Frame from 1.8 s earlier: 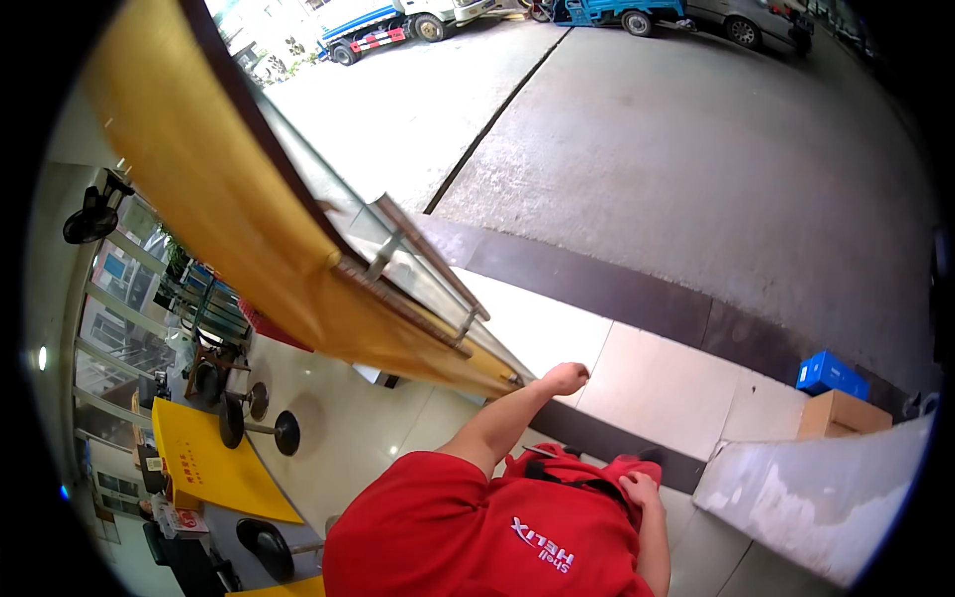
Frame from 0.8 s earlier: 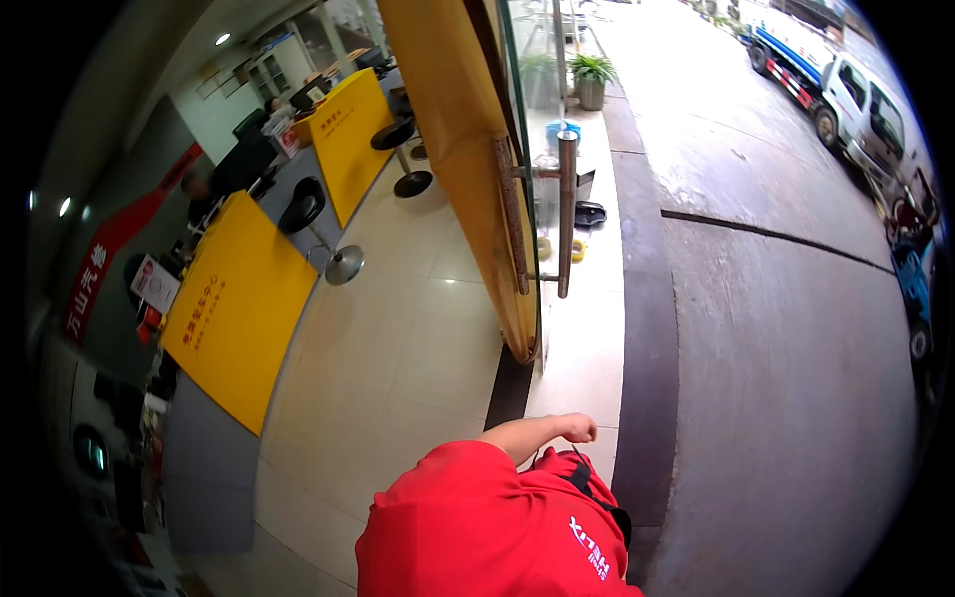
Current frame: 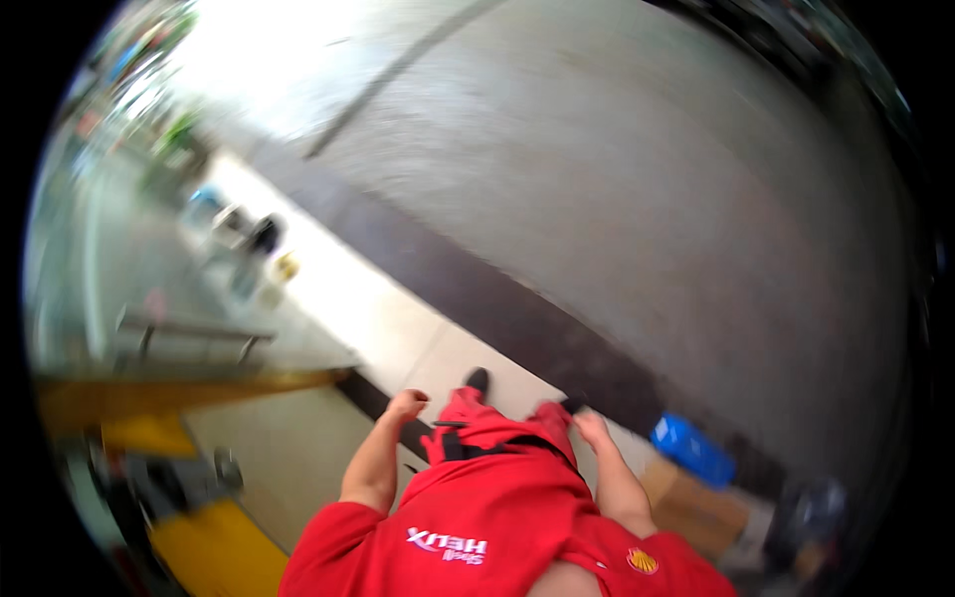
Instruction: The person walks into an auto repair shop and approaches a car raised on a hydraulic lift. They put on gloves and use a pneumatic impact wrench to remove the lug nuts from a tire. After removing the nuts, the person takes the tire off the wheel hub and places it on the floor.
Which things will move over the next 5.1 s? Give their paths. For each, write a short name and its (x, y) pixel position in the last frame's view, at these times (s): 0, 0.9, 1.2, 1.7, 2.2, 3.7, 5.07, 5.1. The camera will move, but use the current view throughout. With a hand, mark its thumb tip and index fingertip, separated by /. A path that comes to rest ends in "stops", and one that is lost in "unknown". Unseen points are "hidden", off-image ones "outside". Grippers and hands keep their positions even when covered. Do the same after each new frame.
left hand: (427, 401)/(430, 395) (636, 310)/(632, 309) (742, 247)/(738, 246) (780, 276)/(776, 276) (819, 249)/(816, 248) (882, 243)/(879, 243) (908, 254)/(906, 254) (907, 255)/(905, 255)
right hand: (574, 413)/(575, 421) (676, 424)/(671, 428) (728, 392)/(722, 393) (801, 372)/(797, 377) (830, 329)/(827, 332) (886, 310)/(884, 311) (906, 303)/(905, 304) (906, 302)/(905, 303)

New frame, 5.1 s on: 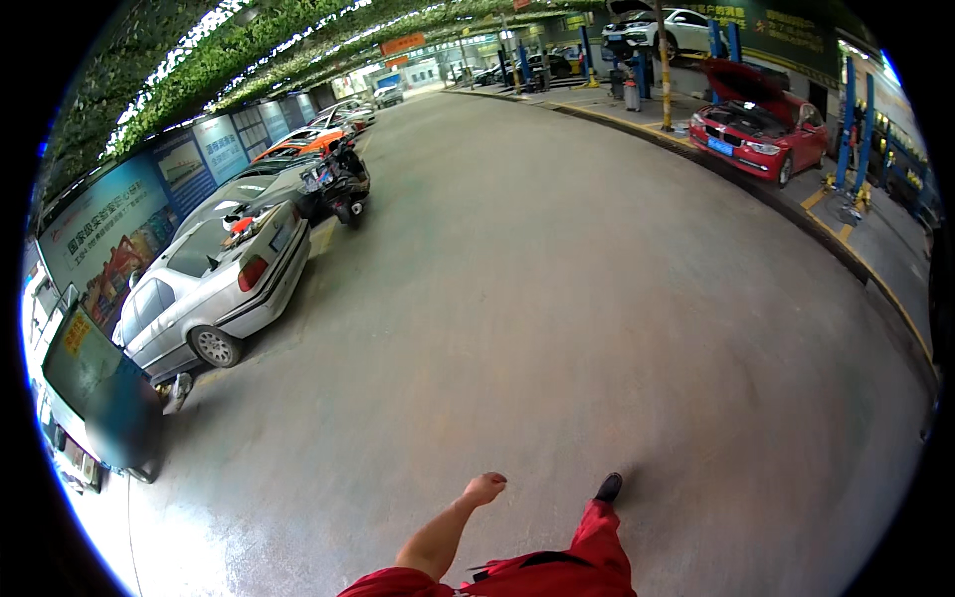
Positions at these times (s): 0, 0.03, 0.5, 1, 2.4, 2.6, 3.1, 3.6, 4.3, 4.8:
left hand: (506, 483)/(506, 479) (510, 480)/(510, 478) (557, 437)/(555, 441) (564, 292)/(563, 295) (598, 158)/(597, 160) (604, 158)/(604, 161) (607, 151)/(607, 154) (599, 126)/(598, 127) (605, 123)/(605, 125) (597, 111)/(597, 112)
right hand: outside (645, 592)/(644, 595) (640, 306)/(639, 310) (669, 324)/(668, 327) (656, 178)/(656, 181) (654, 172)/(654, 175) (625, 126)/(625, 126) (639, 139)/(639, 139) (617, 109)/(617, 111) (632, 123)/(631, 123)

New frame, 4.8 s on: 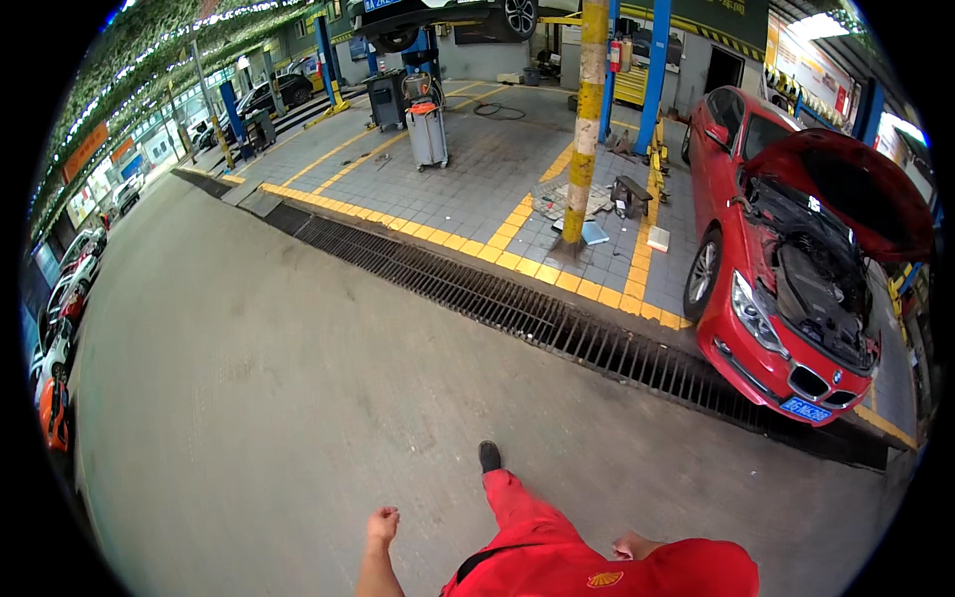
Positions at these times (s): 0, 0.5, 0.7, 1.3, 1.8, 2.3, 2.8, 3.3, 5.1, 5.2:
left hand: (398, 512)/(397, 510) (374, 441)/(377, 438) (361, 397)/(363, 398) (314, 274)/(315, 278) (313, 245)/(314, 249) (294, 197)/(294, 196) (309, 176)/(307, 181) (314, 160)/(314, 163) (397, 73)/(397, 70) (398, 73)/(398, 70)
right hand: (607, 543)/(607, 550) (428, 314)/(431, 322) (389, 278)/(391, 283) (423, 279)/(421, 281) (338, 183)/(338, 186) (365, 195)/(363, 197) (356, 161)/(357, 163) (353, 144)/(355, 146) (396, 107)/(395, 107) (399, 106)/(398, 106)

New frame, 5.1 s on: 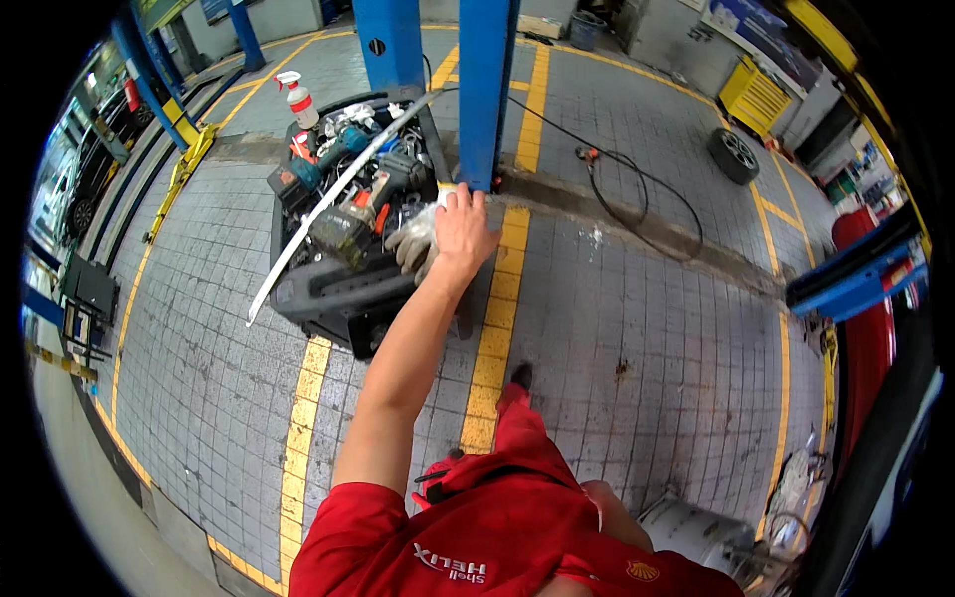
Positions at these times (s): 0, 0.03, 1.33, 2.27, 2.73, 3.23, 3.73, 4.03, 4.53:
left hand: (494, 236)/(476, 198) (492, 229)/(476, 190) (580, 121)/(581, 106) (600, 107)/(601, 113) (589, 79)/(593, 83) (569, 63)/(575, 68) (576, 47)/(572, 55) (584, 58)/(579, 67) (576, 87)/(581, 92)
right hand: (578, 481)/(578, 486) (583, 468)/(583, 472) (593, 149)/(592, 146) (602, 117)/(608, 121) (593, 89)/(599, 91) (580, 61)/(585, 65) (582, 60)/(587, 63) (578, 63)/(585, 67) (582, 110)/(588, 113)

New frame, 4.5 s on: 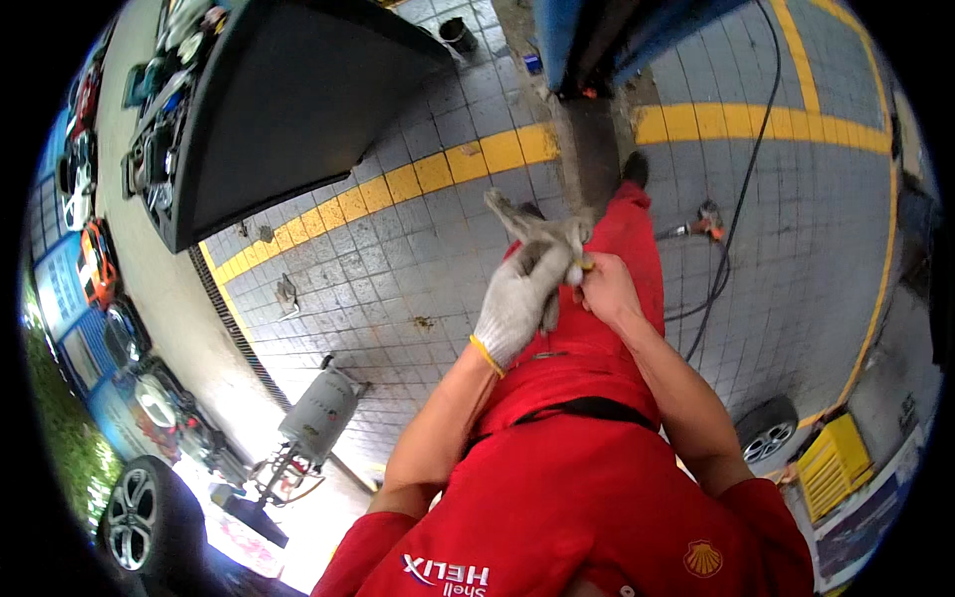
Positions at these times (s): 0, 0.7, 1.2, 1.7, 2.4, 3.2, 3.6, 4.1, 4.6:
orange and gray pneumatic impact wrench: (707, 222) (707, 222) (707, 222) (707, 222) (707, 222) (707, 222) (708, 220) (723, 221) (853, 222)
left hand: (569, 253)/(573, 264) (416, 180)/(412, 188) (336, 155)/(334, 156) (124, 160)/(128, 167) (127, 187)/(127, 178) (557, 153)/(546, 158) (618, 132)/(612, 137) (716, 126)/(709, 131) (871, 238)/(862, 201)
right hand: (586, 257)/(581, 271) (336, 98)/(314, 111) (246, 71)/(252, 96) (235, 29)/(240, 53) (590, 248)/(590, 245) (679, 249)/(685, 267) (693, 217)/(706, 237) (717, 225)/(716, 237) (834, 233)/(831, 246)

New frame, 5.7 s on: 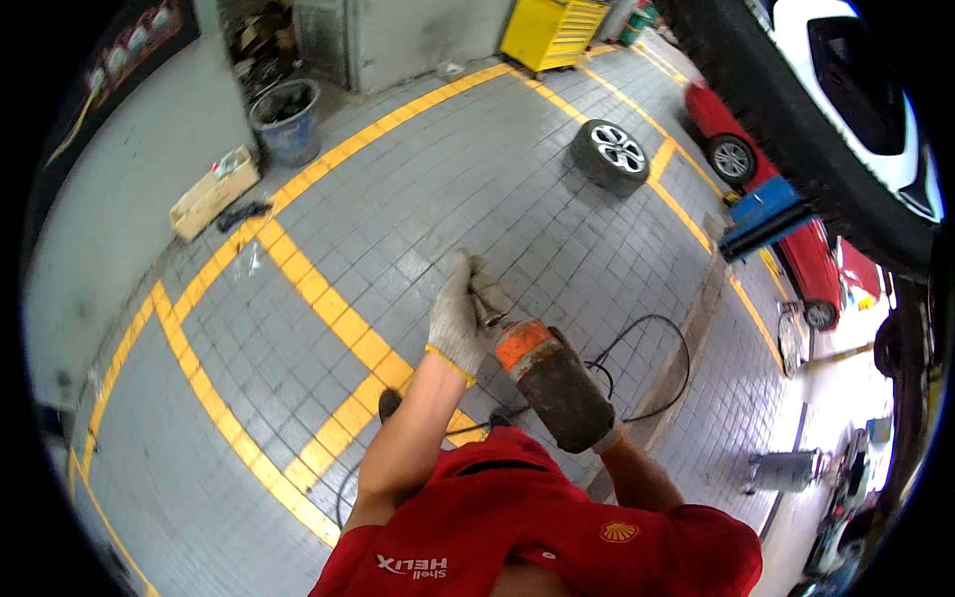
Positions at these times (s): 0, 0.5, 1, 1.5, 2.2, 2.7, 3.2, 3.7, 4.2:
orange and gray pneumatic impact wrench: (555, 385) (567, 409) (610, 422) (627, 385) hidden hidden hidden hidden hidden
dark metal wrench socket: (485, 309) (565, 313) (647, 322) (747, 276) hidden hidden hidden hidden hidden
left hand: (465, 250)/(484, 265) (589, 233)/(595, 267) (688, 253)/(680, 288) (822, 190)/(799, 234) unknown
right hand: (528, 402)/(529, 353) (530, 404)/(558, 356) (568, 399)/(618, 371) (585, 352)/(630, 330) unknown

